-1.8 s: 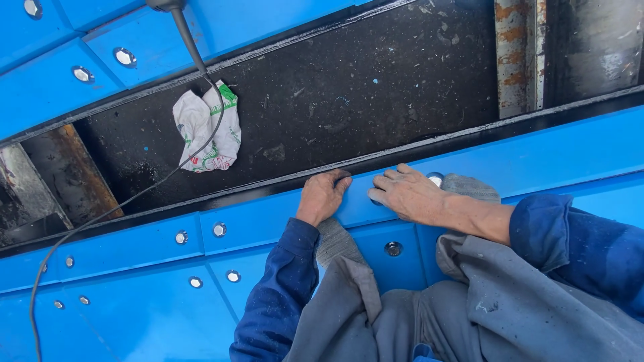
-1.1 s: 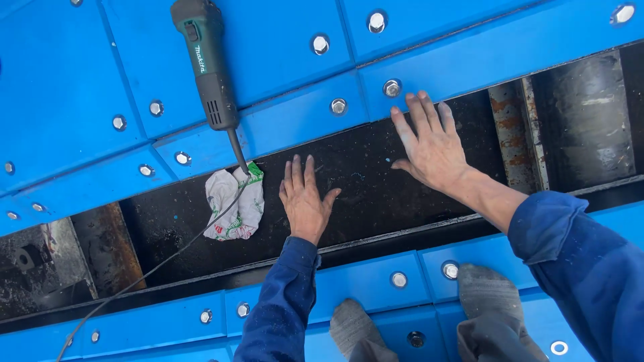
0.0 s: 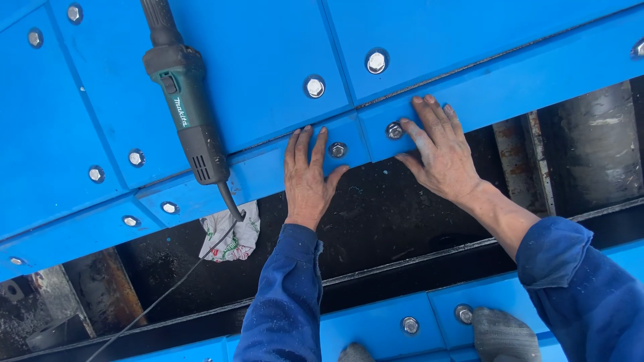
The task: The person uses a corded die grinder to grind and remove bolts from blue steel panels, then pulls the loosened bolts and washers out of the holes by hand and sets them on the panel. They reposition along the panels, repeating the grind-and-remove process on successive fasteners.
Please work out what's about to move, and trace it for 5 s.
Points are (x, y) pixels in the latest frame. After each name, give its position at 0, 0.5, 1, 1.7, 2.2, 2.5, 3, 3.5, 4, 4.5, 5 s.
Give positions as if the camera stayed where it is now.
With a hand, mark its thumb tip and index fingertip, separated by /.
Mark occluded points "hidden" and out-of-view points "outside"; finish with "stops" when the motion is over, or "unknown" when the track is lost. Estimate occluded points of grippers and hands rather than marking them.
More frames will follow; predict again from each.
left hand: (348, 172)/(324, 134) (348, 177)/(319, 129) (369, 234)/(351, 204) (417, 332)/(398, 316) (421, 335)/(408, 315) (441, 331)/(408, 288) (436, 303)/(416, 285) (425, 294)/(415, 282) (433, 294)/(418, 282) (432, 290)/(417, 279) (453, 299)/(436, 282)
right hand: (398, 168)/(398, 124) (404, 165)/(392, 102) (443, 160)/(457, 109) outside outside (478, 349)/(485, 301) (476, 346)/(479, 294) (470, 323)/(466, 314) (469, 322)/(469, 311) (467, 314)/(467, 306) (466, 322)/(473, 307)

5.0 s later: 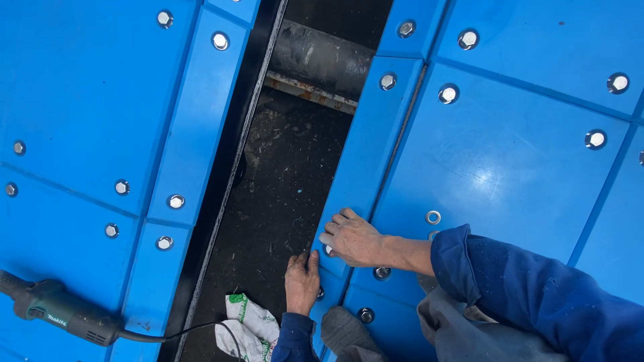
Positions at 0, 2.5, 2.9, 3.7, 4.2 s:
pair of steel washers: (434, 223) (434, 223) (434, 223) (446, 227) (470, 217)
right hand: (334, 256)/(333, 241) (402, 186)/(406, 151) (444, 219)/(439, 191) (455, 244)/(446, 221) (483, 223)/(485, 218)

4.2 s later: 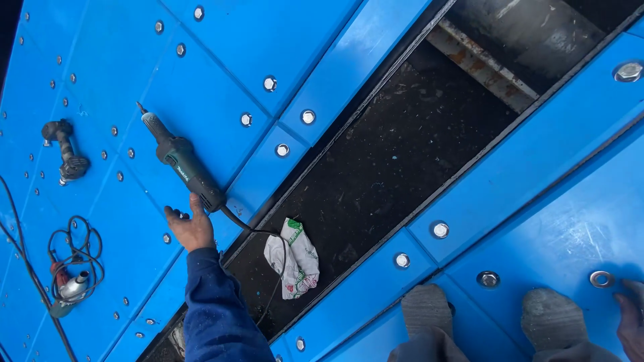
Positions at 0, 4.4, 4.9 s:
left hand: (194, 195)/(166, 208) outside outside

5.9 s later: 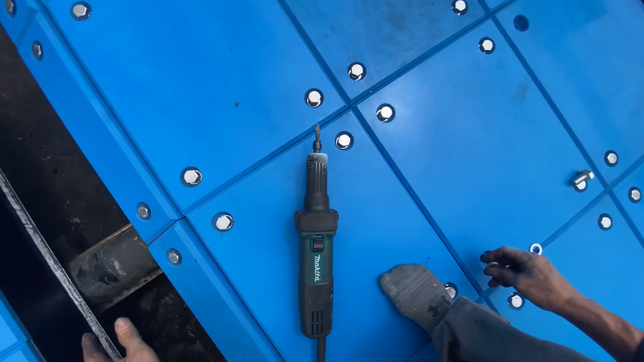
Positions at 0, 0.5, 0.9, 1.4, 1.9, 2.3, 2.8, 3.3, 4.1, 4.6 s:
green corded die grinder: (317, 244) (312, 238) (295, 237) (313, 240) (311, 241) (309, 240) (304, 241) (302, 243) stops
pair of steel washers: hidden (550, 291) (604, 283) (576, 271) (551, 261) stops
left hand: (157, 307)/(122, 325) (339, 273)/(288, 255) (318, 268)/(270, 256) (341, 276)/(290, 268) (342, 280)/(297, 277) (340, 281)/(296, 277) (338, 279)/(292, 278) (335, 281)/(290, 280) (478, 303)/(474, 280) (505, 304)/(492, 273)
right hand: (488, 269)/(487, 264) (561, 295)/(559, 287) (634, 280)/(624, 280) (564, 255)/(559, 250) (555, 273)/(549, 263) (494, 292)/(484, 272) (504, 311)/(486, 274) (570, 266)/(561, 251) (606, 201)/(611, 187) (598, 198)/(593, 187)

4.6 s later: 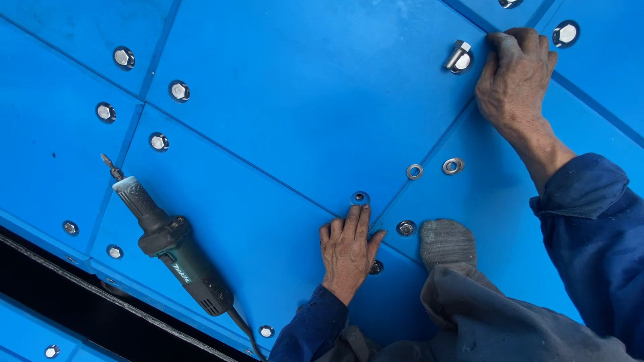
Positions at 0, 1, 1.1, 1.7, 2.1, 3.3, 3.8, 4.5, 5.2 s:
single steel washer: (415, 172) (415, 172) (415, 172) (415, 172) (394, 167) hidden hidden hidden hidden
steel hex bolt: (457, 54) (456, 66) (444, 100) (436, 169) (423, 174) (357, 197) stops
left hand: (384, 234)/(365, 207) (369, 243)/(367, 215) (368, 243)/(365, 216) (403, 193)/(401, 169) (392, 174)/(389, 164) (347, 229)/(343, 214) (370, 237)/(365, 215) (371, 240)/(359, 241) (371, 239)/(359, 239)
right hand: (501, 57)/(495, 41) (453, 75)/(455, 64) (436, 108)/(446, 94) (436, 183)/(443, 162) (428, 186)/(433, 166) (367, 205)/(353, 195) (372, 201)/(353, 192) stops

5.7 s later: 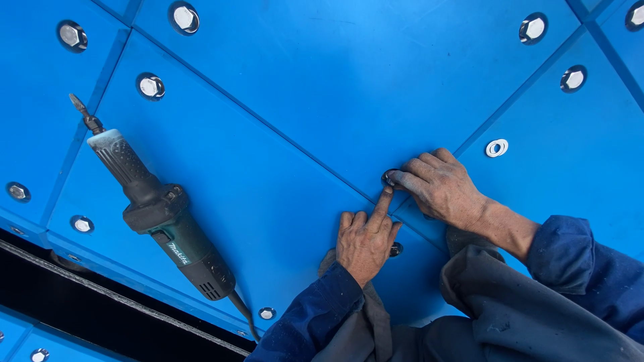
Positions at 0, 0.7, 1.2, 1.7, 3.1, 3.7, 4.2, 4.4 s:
left hand: (398, 226)/(381, 228) (385, 212)/(376, 197) (371, 204)/(365, 193) (371, 203)/(364, 193) (401, 182)/(389, 172) (396, 183)/(385, 173) (398, 183)/(384, 173) (399, 178)/(379, 177)
right hand: (411, 188)/(393, 178) (391, 189)/(403, 172) (392, 190)/(392, 173) (392, 189)/(400, 172) (508, 69)/(509, 52) (506, 69)/(508, 52) (507, 70)/(514, 52) (506, 66)/(515, 51)

